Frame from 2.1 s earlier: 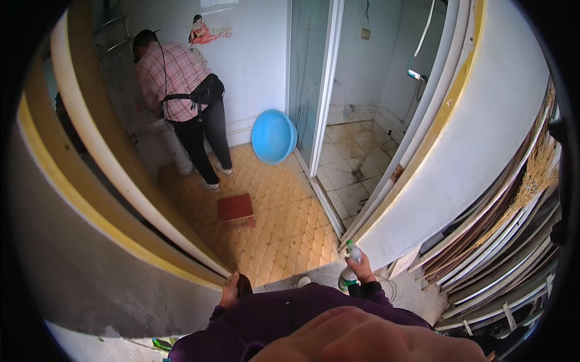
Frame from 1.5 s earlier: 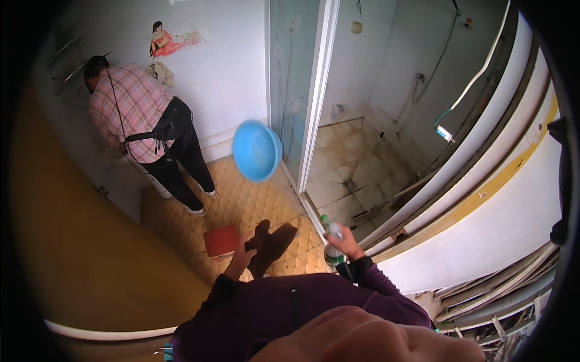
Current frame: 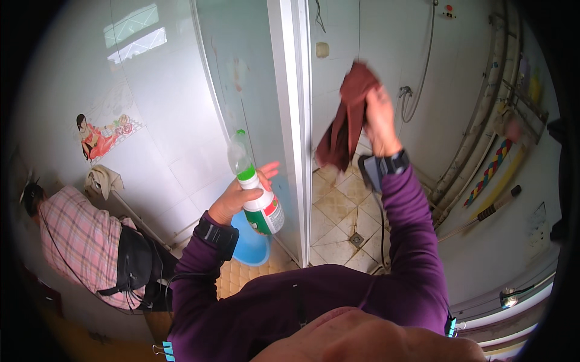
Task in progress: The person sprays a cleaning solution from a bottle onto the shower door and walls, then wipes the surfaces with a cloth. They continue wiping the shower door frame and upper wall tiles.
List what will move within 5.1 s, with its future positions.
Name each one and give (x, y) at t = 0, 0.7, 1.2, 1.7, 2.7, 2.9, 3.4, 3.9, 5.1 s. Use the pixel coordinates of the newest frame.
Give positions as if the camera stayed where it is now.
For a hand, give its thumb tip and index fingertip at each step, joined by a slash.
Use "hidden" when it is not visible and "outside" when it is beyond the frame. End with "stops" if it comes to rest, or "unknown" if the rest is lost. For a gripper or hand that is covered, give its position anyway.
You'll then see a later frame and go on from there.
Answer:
white and green spray bottle: (256, 196) (240, 174) (249, 167) (266, 151) (264, 146) (265, 146) (267, 147) (265, 147) (298, 177)
brown cleaning cloth: (348, 113) (295, 18) (293, 99) (297, 10) outside outside (307, 20) outside (321, 207)
left hand: (262, 194)/(268, 186) (240, 172)/(247, 164) (251, 168)/(257, 159) (271, 147)/(275, 142) (267, 144)/(271, 142) (266, 143)/(271, 141) (267, 141)/(271, 141) (267, 143)/(271, 143) (306, 165)/(304, 155)
right hand: (366, 84)/(360, 77) (298, 4)/outside (303, 91)/(305, 66) outside unknown

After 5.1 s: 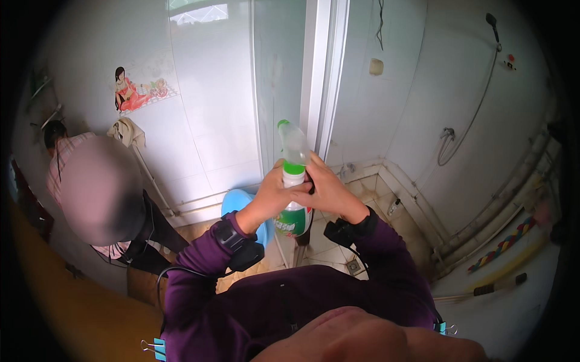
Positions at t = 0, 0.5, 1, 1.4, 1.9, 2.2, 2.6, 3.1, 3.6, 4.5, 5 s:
white and green spray bottle: (293, 195) (312, 209) (388, 15) outside outside outside (341, 223) (318, 277) (311, 286) (307, 292) (317, 293)
brown cleaning cloth: (304, 233) (310, 253) (243, 230) (209, 243) (187, 244) (201, 257) (197, 281) (208, 309) (217, 312) (231, 301) (236, 300)
left hand: (305, 185)/(307, 174) (317, 210)/(317, 189) (243, 199)/(237, 200) (196, 210)/(194, 214) (178, 218)/(178, 223) (179, 232)/(182, 237) (170, 263)/(178, 269) (176, 294)/(184, 301) (181, 307)/(188, 316) (197, 290)/(202, 301) (215, 290)/(218, 292)
right hand: (295, 197)/(292, 153) (303, 200)/(302, 151) outside unknown

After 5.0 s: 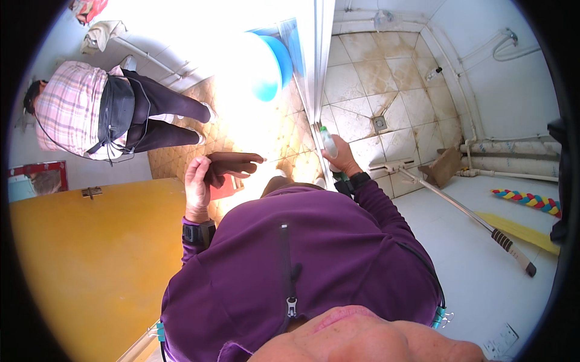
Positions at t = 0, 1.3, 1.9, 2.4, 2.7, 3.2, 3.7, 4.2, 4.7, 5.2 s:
white and green spray bottle: (333, 153) (245, 36) (302, 129) (330, 187) (344, 193) (363, 164) (353, 129) (365, 117) (382, 127) (351, 114)
brown cleaning cloth: (229, 167) (185, 131) (201, 105) (243, 114) (261, 116) (295, 129) (303, 121) (341, 140) (368, 143) (375, 193)
left hand: (204, 160)/(209, 161) (174, 129)/(175, 127) (188, 95)/(194, 95) (241, 83)/(244, 91) (270, 88)/(268, 98) (312, 114)/(306, 121) (327, 122)/(339, 115) (364, 124)/(370, 122) (386, 128)/(388, 124) (353, 120)/(359, 114)
right hand: (322, 150)/(326, 138) (240, 42)/(247, 36) (291, 130)/(301, 120) (331, 174)/(345, 173) (346, 179)/(359, 181) (354, 151)/(375, 150) (341, 119)/(368, 119) (357, 128)/(380, 125) (351, 143)/(376, 141) (379, 202)/(390, 197)

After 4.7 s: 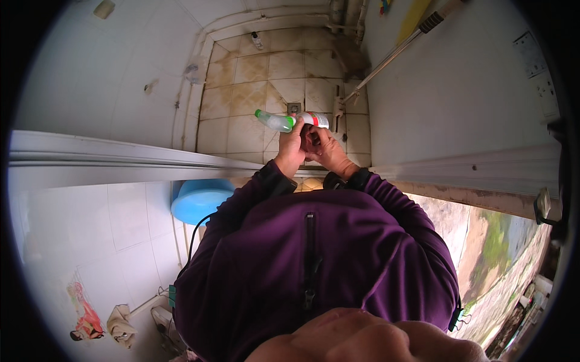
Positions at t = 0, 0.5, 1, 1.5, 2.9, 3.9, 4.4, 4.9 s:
white and green spray bottle: (299, 121) (279, 146) (273, 165) (260, 193) (236, 269) (197, 263) (203, 267) (223, 268)
brown cleaning cloth: (311, 140) (358, 148) (339, 133) (302, 92) hidden hidden hidden hidden
left hand: (301, 119)/(298, 114) (285, 147)/(281, 139) (278, 169)/(273, 159) (272, 192)/(266, 188) (237, 264)/(229, 267) (198, 261)/(193, 267) (203, 266)/(199, 271) (223, 266)/(217, 270)
right hand: (306, 156)/(310, 132) (368, 147)/(365, 134) (353, 122)/(347, 110) (301, 89)/(293, 85) unknown

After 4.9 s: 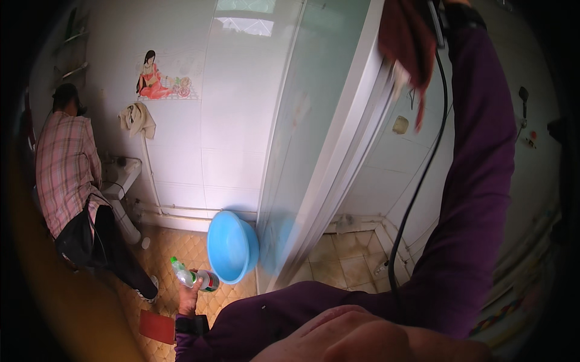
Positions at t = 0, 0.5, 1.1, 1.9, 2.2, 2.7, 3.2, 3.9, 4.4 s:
white and green spray bottle: (198, 278) (202, 282) (196, 301) (206, 300) (198, 295) (172, 284) (192, 278) (201, 253) (189, 257)
brown cleaning cloth: (408, 41) (348, 140) (284, 258) (292, 270) (282, 286) (289, 300) (290, 296) (313, 286) (277, 306)
left hand: (201, 280)/(194, 271) (205, 283)/(198, 274) (200, 304)/(193, 294) (210, 300)/(204, 292) (199, 296)/(196, 288) (172, 286)/(174, 278) (192, 281)/(195, 273) (199, 255)/(205, 249) (186, 257)/(192, 254)
right hand: outside (365, 77)/(374, 65) (290, 252)/(289, 247) (298, 272)/(297, 267) (286, 288)/(288, 284) (286, 302)/(291, 300) (285, 297)/(287, 297) (290, 286)/(299, 280) (265, 305)/(272, 304)

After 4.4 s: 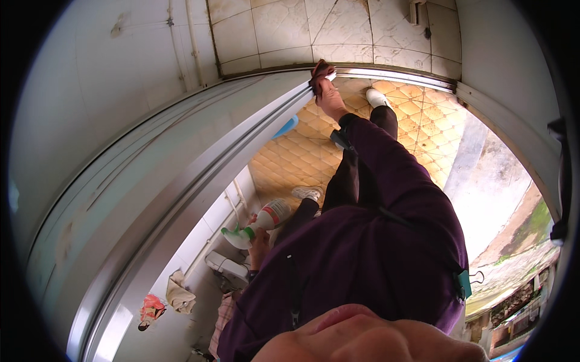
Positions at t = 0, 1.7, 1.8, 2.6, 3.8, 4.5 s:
white and green spray bottle: (259, 223) (230, 222) (231, 223) (254, 221) (306, 209) (284, 227)
brown cleaning cloth: (320, 74) (109, 323) (111, 340) (223, 134) (297, 78) (236, 89)
left hand: (260, 228)/(254, 219) (234, 228)/(222, 216) (233, 228)/(221, 216) (257, 225)/(247, 214) (312, 212)/(301, 207) (288, 229)/(276, 222)

